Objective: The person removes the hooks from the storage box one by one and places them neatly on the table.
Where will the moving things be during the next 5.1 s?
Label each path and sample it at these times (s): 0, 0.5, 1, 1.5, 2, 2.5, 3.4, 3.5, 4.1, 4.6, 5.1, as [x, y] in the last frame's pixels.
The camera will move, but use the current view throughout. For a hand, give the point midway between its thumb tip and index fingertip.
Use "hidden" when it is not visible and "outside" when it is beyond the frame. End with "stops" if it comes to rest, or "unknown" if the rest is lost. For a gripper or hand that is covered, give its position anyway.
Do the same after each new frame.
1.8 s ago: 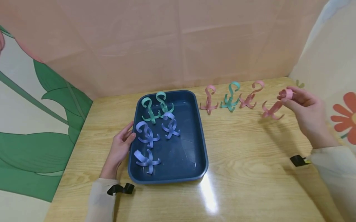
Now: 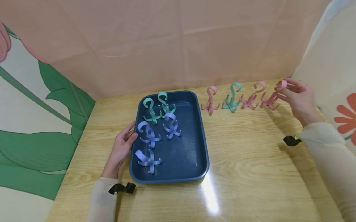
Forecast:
right hand: [288, 84] [288, 84] [289, 85] [295, 80] [291, 76] [264, 86] [217, 106] [214, 107] [193, 110] [182, 114] [175, 114]

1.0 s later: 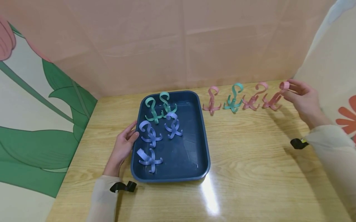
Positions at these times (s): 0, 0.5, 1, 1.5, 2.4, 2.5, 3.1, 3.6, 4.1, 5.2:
right hand: [291, 86] [297, 81] [293, 76] [266, 86] [219, 106] [215, 107] [195, 109] [184, 114] [176, 114] [173, 118]

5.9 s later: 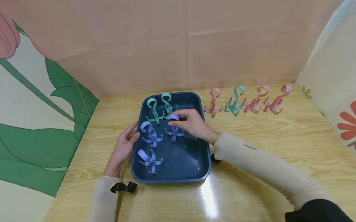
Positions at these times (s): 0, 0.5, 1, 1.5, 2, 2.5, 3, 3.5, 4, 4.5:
blue plastic hook: [174, 129] [174, 129] [174, 129] [174, 129] [176, 128] [180, 127] [188, 124] [196, 117] [213, 111] [241, 111]
right hand: [175, 121] [175, 121] [175, 121] [175, 121] [177, 119] [182, 117] [192, 113] [203, 105] [225, 100] [256, 100]

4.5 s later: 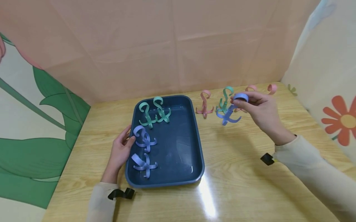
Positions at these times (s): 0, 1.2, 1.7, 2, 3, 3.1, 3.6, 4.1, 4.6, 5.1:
blue plastic hook: [230, 111] [297, 112] [295, 110] [290, 106] [278, 102] [278, 101] [276, 100] [275, 99] [281, 99] [281, 99]
right hand: [243, 100] [306, 101] [310, 95] [308, 91] [299, 86] [298, 86] [297, 86] [296, 88] [301, 86] [306, 81]

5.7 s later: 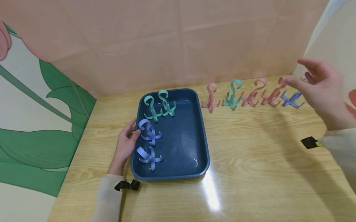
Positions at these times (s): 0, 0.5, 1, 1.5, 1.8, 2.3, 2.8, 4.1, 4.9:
right hand: [300, 70] [265, 74] [229, 85] [204, 91] [193, 91] [183, 90] [172, 89] [163, 92] [165, 94]

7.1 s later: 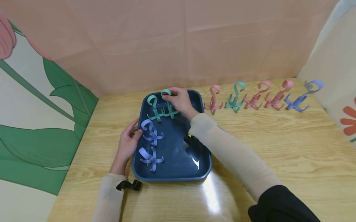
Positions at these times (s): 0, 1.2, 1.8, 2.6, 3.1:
green plastic hook: [169, 105] [170, 104] [176, 105] [189, 109] [199, 111]
right hand: [169, 95] [169, 91] [177, 92] [191, 96] [202, 99]

